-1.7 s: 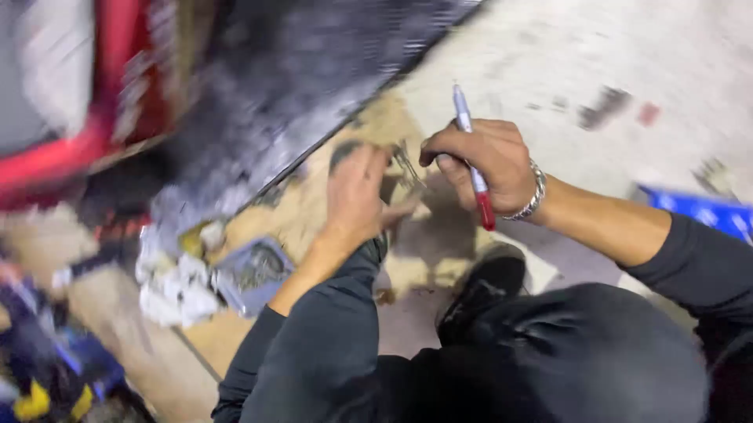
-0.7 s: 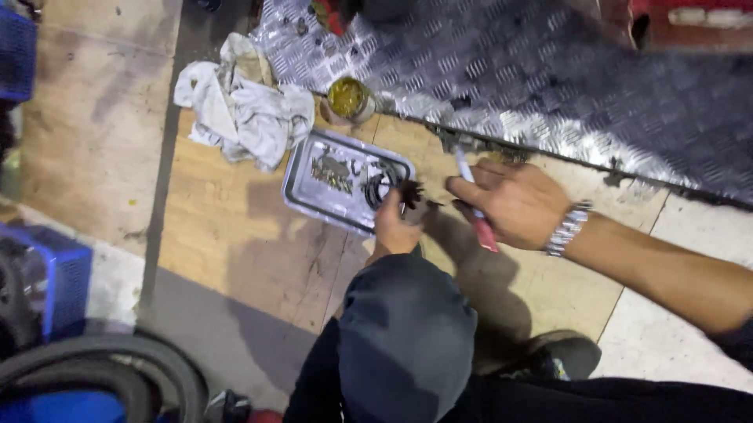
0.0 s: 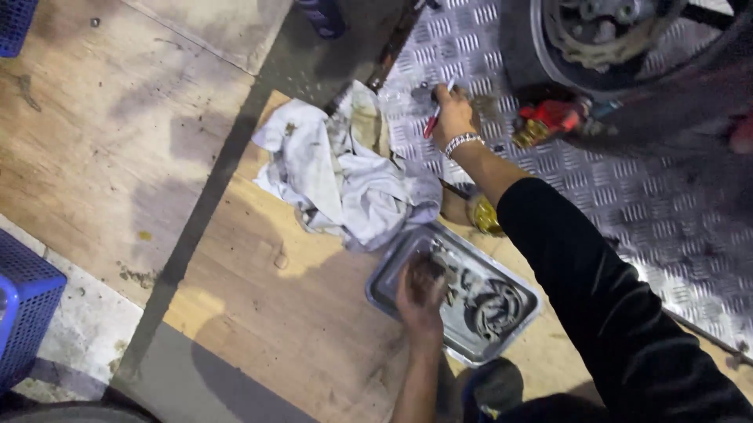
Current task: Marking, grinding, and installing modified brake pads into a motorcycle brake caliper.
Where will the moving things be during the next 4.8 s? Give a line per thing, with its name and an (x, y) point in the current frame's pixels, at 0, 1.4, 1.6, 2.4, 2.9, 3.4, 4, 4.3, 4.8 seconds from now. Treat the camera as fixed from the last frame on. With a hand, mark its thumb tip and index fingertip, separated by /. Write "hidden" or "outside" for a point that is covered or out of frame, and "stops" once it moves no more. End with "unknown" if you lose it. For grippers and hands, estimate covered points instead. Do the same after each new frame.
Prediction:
red and silver marker pen: (438, 112) outside outside outside outside outside outside stops
left hand: (441, 274)/(415, 253) outside/(692, 416) outside outside outside outside outside stops
right hand: (439, 124)/(435, 93) outside outside outside outside outside outside stops

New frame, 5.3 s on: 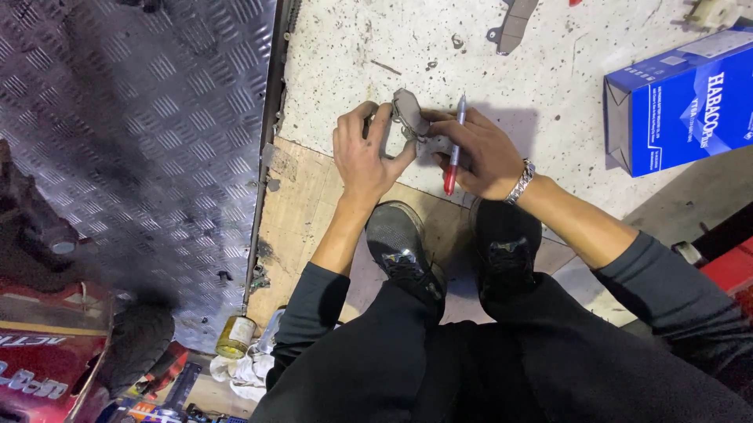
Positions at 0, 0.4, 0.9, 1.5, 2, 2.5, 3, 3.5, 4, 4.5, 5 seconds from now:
red and silver marker pen: (455, 145) (456, 149) (463, 136) (434, 126) (431, 128) (432, 127) (462, 111) (443, 112) (443, 112) (443, 113) (450, 119)
right hand: (433, 158)/(427, 135) (433, 162)/(428, 136) (439, 130)/(428, 111) (415, 123)/(418, 108) (410, 120)/(414, 108) (410, 119)/(413, 107) (426, 103)/(422, 94) (426, 115)/(418, 105) (429, 115)/(419, 105) (429, 115)/(418, 104) (431, 115)/(421, 90)

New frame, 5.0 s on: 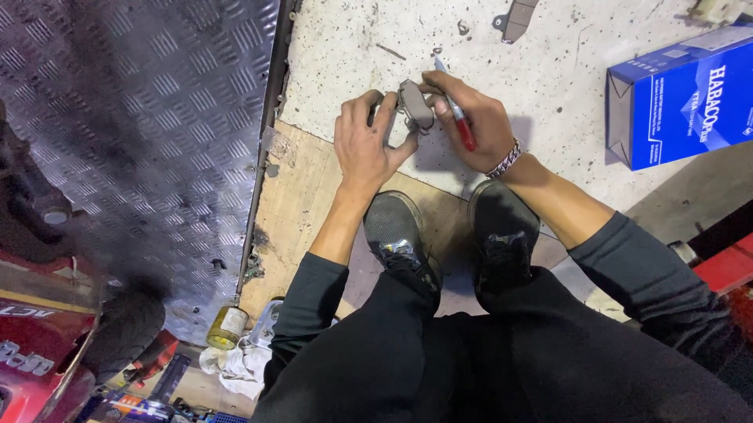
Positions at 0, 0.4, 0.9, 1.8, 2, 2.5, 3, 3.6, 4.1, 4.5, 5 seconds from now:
red and silver marker pen: (454, 106) (441, 111) (437, 110) (437, 109) (437, 109) (439, 114) (442, 118) (449, 132) (454, 136) stops
right hand: (435, 100)/(426, 76) (422, 114)/(430, 97) (414, 111)/(421, 95) (415, 108)/(421, 96) (414, 110)/(420, 98) (412, 110)/(419, 101) (414, 115)/(422, 106) (428, 135)/(428, 123) (434, 142)/(434, 125) stops

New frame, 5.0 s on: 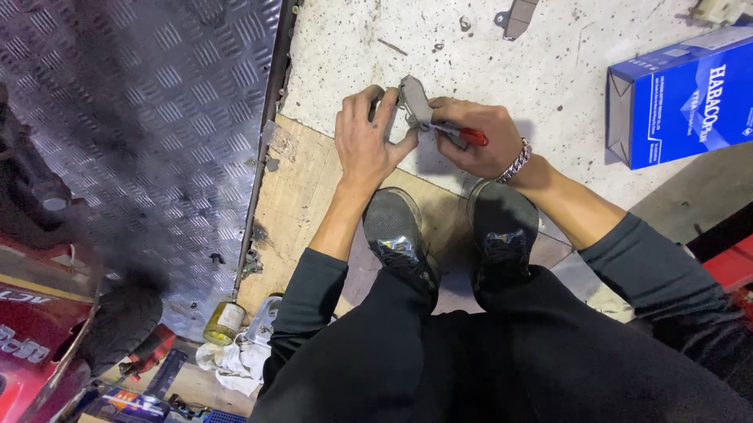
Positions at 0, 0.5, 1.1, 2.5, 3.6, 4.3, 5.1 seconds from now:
red and silver marker pen: (454, 132) (453, 129) (454, 128) (493, 153) (477, 180) (511, 176) hidden
small red marker cap: hidden hidden hidden outside hidden (447, 169) hidden
bent metal spring clip: (406, 112) (406, 111) (405, 110) (389, 143) (389, 143) (389, 143) hidden
left hand: (413, 130)/(395, 91) (413, 129)/(394, 91) (412, 129)/(394, 90) (441, 186)/(437, 181) (451, 182)/(452, 171) (446, 179)/(444, 162) (431, 132)/(419, 80)
right hand: (435, 138)/(430, 122) (435, 135)/(429, 125) (437, 133)/(432, 126) (475, 162)/(465, 157) (454, 197)/(458, 176) (489, 169)/(487, 162) (522, 111)/(539, 70)

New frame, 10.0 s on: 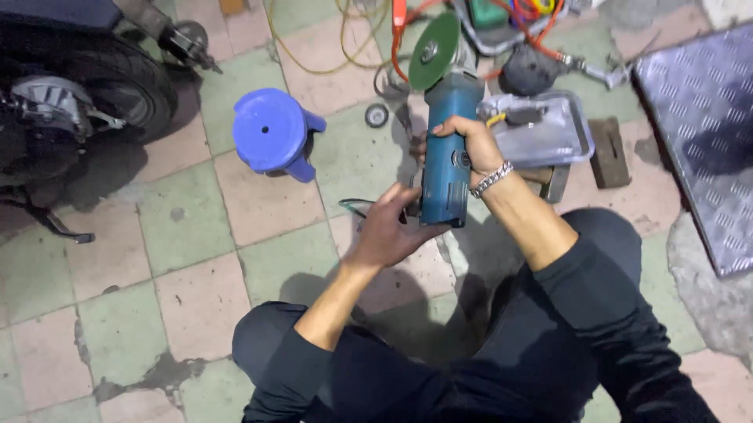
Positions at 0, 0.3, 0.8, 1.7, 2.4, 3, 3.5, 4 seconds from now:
grey brake pad: (398, 189) (401, 181) (356, 170) stops
blue angle grinder with green disc: (448, 123) (470, 150) (461, 210) (458, 213) stops
left hand: (450, 235)/(425, 208) (408, 216)/(405, 174) (357, 184)/(344, 164) (361, 177)/(356, 166) stops
right hand: (429, 145)/(431, 135) (452, 169)/(461, 141) (446, 238)/(444, 203) (442, 244)/(440, 212) (432, 247)/(433, 212) (435, 245)/(435, 210) (437, 246)/(438, 210) (432, 249)/(432, 213)

